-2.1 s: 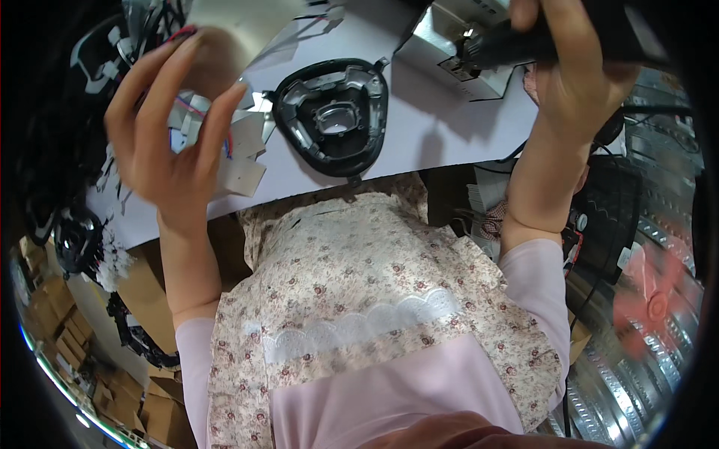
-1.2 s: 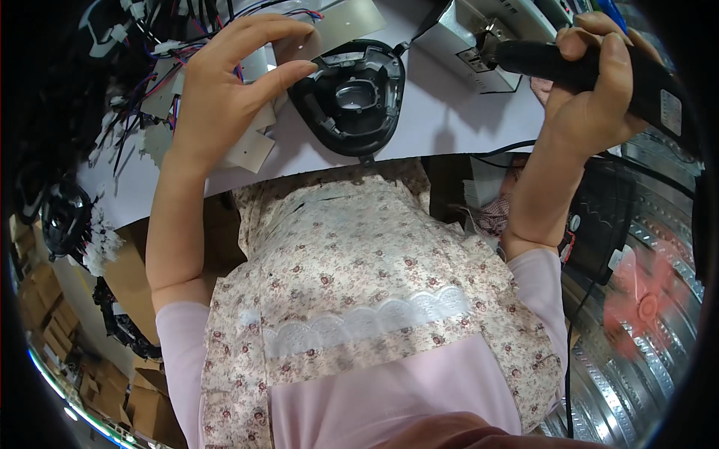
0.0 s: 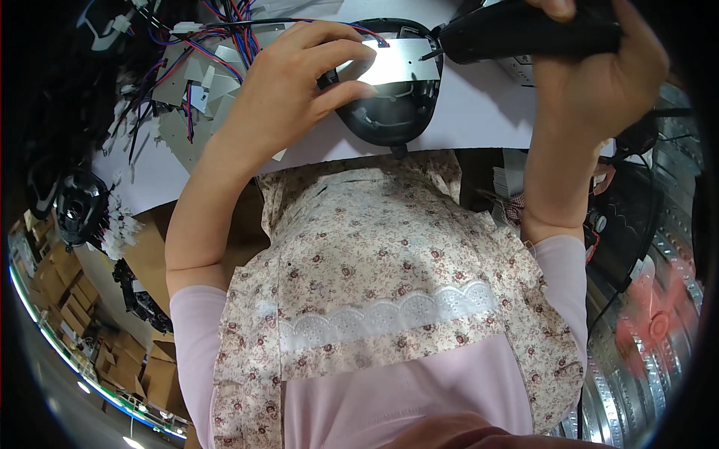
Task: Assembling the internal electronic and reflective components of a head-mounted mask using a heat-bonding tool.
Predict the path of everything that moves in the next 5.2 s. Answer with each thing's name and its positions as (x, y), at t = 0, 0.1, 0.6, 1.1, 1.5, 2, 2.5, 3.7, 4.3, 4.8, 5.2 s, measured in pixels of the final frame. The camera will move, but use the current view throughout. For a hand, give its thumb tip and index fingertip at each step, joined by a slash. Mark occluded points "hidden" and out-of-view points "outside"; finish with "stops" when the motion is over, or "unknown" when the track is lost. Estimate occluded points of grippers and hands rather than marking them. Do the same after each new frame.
black electric screwdriver: (539, 30) (523, 27) (476, 21) (645, 76) (636, 65) (484, 12) (418, 1) (632, 93) outside outside outside
black mask housing: (388, 90) (388, 90) (389, 89) (389, 85) (388, 85) (386, 89) (387, 89) (48, 224) (245, 189) stops
black mask housing: (81, 208) (81, 208) (81, 208) (81, 208) (81, 208) (81, 208) (81, 208) (81, 208) (81, 208) (72, 197) (300, 116)
left hand: (362, 87)/(367, 52) (360, 87)/(366, 52) (361, 88)/(365, 55) (358, 88)/(363, 55) (355, 96)/(362, 48) (354, 90)/(351, 40) (356, 89)/(352, 43) (95, 246)/(79, 248) (248, 193)/(246, 190) (71, 208)/(61, 220) (213, 136)/(213, 96)

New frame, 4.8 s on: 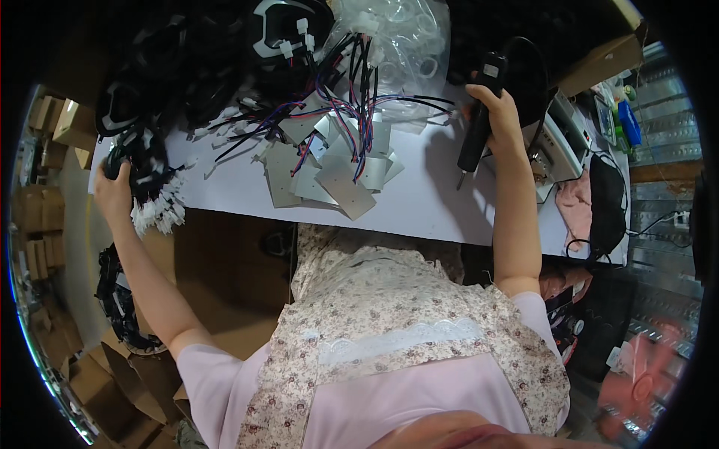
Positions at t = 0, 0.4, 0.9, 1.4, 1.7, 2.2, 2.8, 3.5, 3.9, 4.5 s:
black electric screwdriver: (481, 112) (452, 94) (500, 110) (556, 173) (549, 189) (548, 201) (548, 209) (545, 213) stops
black mask housing: (127, 152) (379, 198) (432, 196) (447, 195) stops
clear plastic lens: hidden hidden hidden hidden (405, 111) (424, 160) (434, 185) (427, 202) stops
left hand: (123, 159)/(105, 160) (335, 177)/(329, 153) (393, 237)/(383, 202) (379, 66)/(376, 63) (393, 107)/(390, 96) (415, 155)/(440, 147) (433, 177)/(452, 175) (424, 197)/(434, 184) (429, 198)/(431, 184) (430, 199)/(431, 188)
right hand: (468, 86)/(474, 87) (440, 55)/(439, 54) (490, 85)/(484, 67) (558, 159)/(556, 118) (557, 178)/(552, 135) (556, 191)/(553, 164) (554, 195)/(544, 175) (553, 202)/(548, 166) (549, 200)/(542, 170) (549, 202)/(545, 172)

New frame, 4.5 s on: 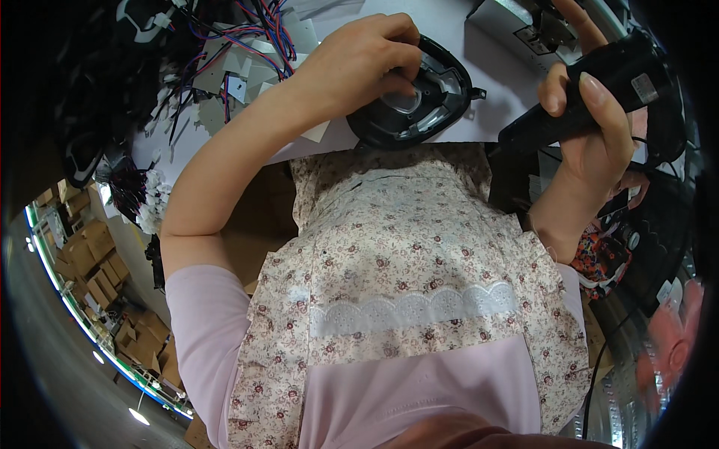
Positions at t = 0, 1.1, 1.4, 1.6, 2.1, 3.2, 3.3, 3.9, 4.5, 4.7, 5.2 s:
black electric screwdriver: (582, 97) (534, 75) (491, 46) (488, 45) (504, 48) (484, 93) (483, 93) (489, 85) (500, 90) (521, 93) (657, 130)
black mask housing: (412, 93) (412, 93) (412, 93) (412, 93) (412, 93) (395, 75) stops
clear plastic lens: (401, 98) (388, 76) stops
black plastic retaining ring: hidden outside outside outside outside (392, 75) stops
black plastic retaining ring: hidden (447, 13) outside outside hidden (411, 5) stops
metal plate with wires: (315, 130) (315, 130) (315, 130) (315, 130) (315, 130) hidden hidden hidden hidden (287, 115) (305, 107)
left hand: (408, 90)/(404, 74) (415, 6)/outside outside outside (441, 20)/outside (382, 97)/(405, 51) (384, 97)/(403, 50) (394, 96)/(390, 49) (367, 94)/(348, 43) (288, 129)/(272, 85) (286, 128)/(279, 82)
right hand: (593, 83)/(576, 31) (524, 99)/(455, 21) (459, 43)/outside (459, 35)/outside (467, 49)/outside (454, 99)/(439, 54) (455, 98)/(440, 52) (459, 76)/(445, 42) (474, 87)/(458, 46) (506, 90)/(483, 44) unknown

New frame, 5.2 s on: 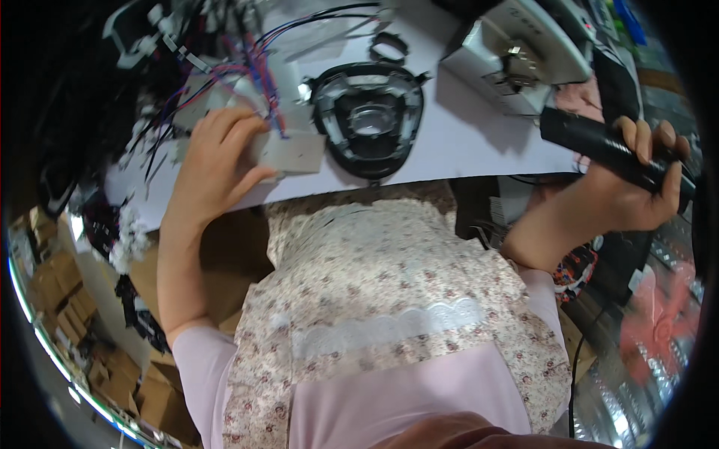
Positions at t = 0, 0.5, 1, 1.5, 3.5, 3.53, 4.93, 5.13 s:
black electric screwdriver: (612, 152) (621, 118) (583, 92) (566, 76) (609, 96) (600, 95) (386, 49) (368, 51)
metal plate with wires: (288, 153) (257, 118) (338, 93) (359, 96) (369, 102) (368, 102) (355, 108) (355, 108)
left hand: (266, 171)/(260, 126) (242, 155)/(223, 103) (313, 119)/(307, 75) (339, 119)/(340, 73) (344, 132)/(339, 77) (343, 131)/(337, 76) (343, 123)/(341, 82) (345, 124)/(341, 83)
right hand: (678, 181)/(680, 139) (655, 129)/(662, 91) (653, 79)/(620, 39) (641, 61)/(607, 16) (645, 104)/(646, 70) (633, 107)/(634, 70) outside outside

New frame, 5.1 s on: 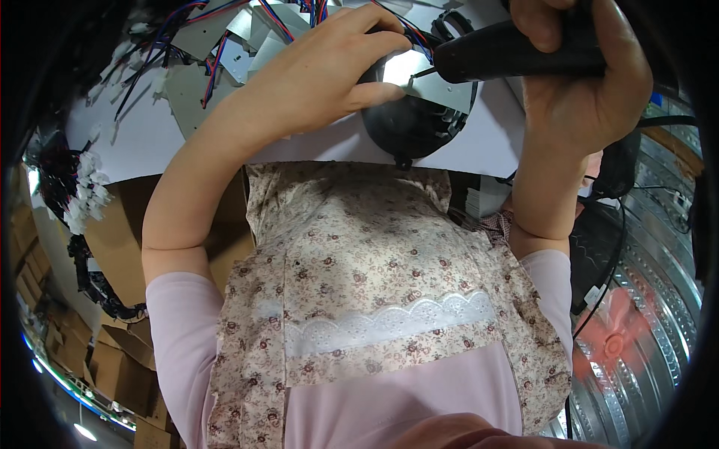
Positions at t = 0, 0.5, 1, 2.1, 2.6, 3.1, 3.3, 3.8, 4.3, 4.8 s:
black electric screwdriver: (530, 51) (527, 48) (546, 55) (563, 13) outside outside outside outside outside (608, 76)
black mask housing: (416, 99) (415, 99) (416, 101) (196, 226) hidden hidden hidden hidden hidden hidden
black mask housing: hidden hidden hidden (86, 44) (86, 44) hidden hidden (418, 105) (448, 121) (455, 113)
left hand: (400, 91)/(405, 46) (401, 89)/(405, 46) (394, 96)/(405, 41) (173, 223)/(179, 223) (208, 198)/(219, 180) unknown

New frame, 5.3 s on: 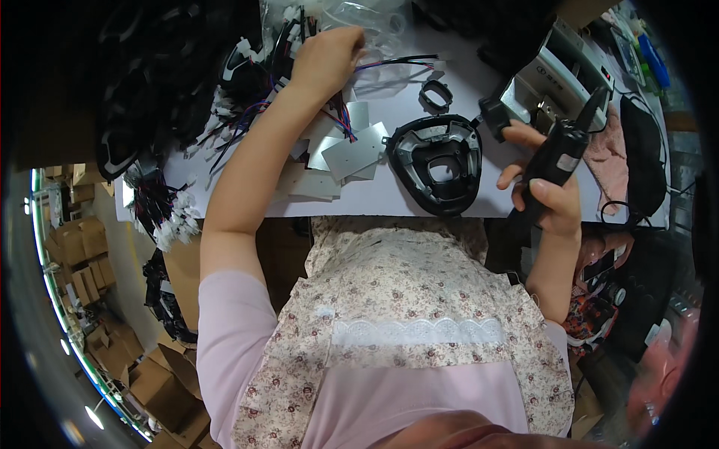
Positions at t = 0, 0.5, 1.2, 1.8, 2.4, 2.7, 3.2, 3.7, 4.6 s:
black electric screwdriver: (550, 168) (500, 194) (501, 191) (531, 193) (533, 198) (515, 212) (532, 206) (497, 202) (497, 187)
black mask housing: (436, 163) (423, 166) (425, 167) (433, 179) (435, 178) (437, 181) (437, 181) (437, 181) (435, 164)
clear plastic lens: hidden (375, 79) (415, 143) (432, 174) (431, 182) (432, 183) (433, 185) (433, 182) (434, 165)
black plastic retaining ring: (494, 117) (454, 139) (457, 137) (493, 134) (496, 138) (471, 144) (428, 161) (433, 179) (435, 163)
left hand: (362, 51)/(358, 42) (363, 77)/(368, 67) (419, 129)/(436, 113) (438, 164)/(470, 148) (418, 175)/(435, 145) (456, 189)/(458, 137) (413, 178)/(431, 139) (420, 191)/(436, 158) (436, 185)/(446, 142)
right hand: (537, 186)/(514, 126) (489, 194)/(471, 146) (490, 190)/(474, 145) (521, 192)/(506, 146) (523, 204)/(510, 150) (497, 239)/(470, 166) (523, 219)/(496, 163) (476, 209)/(468, 166) (479, 182)/(473, 148)

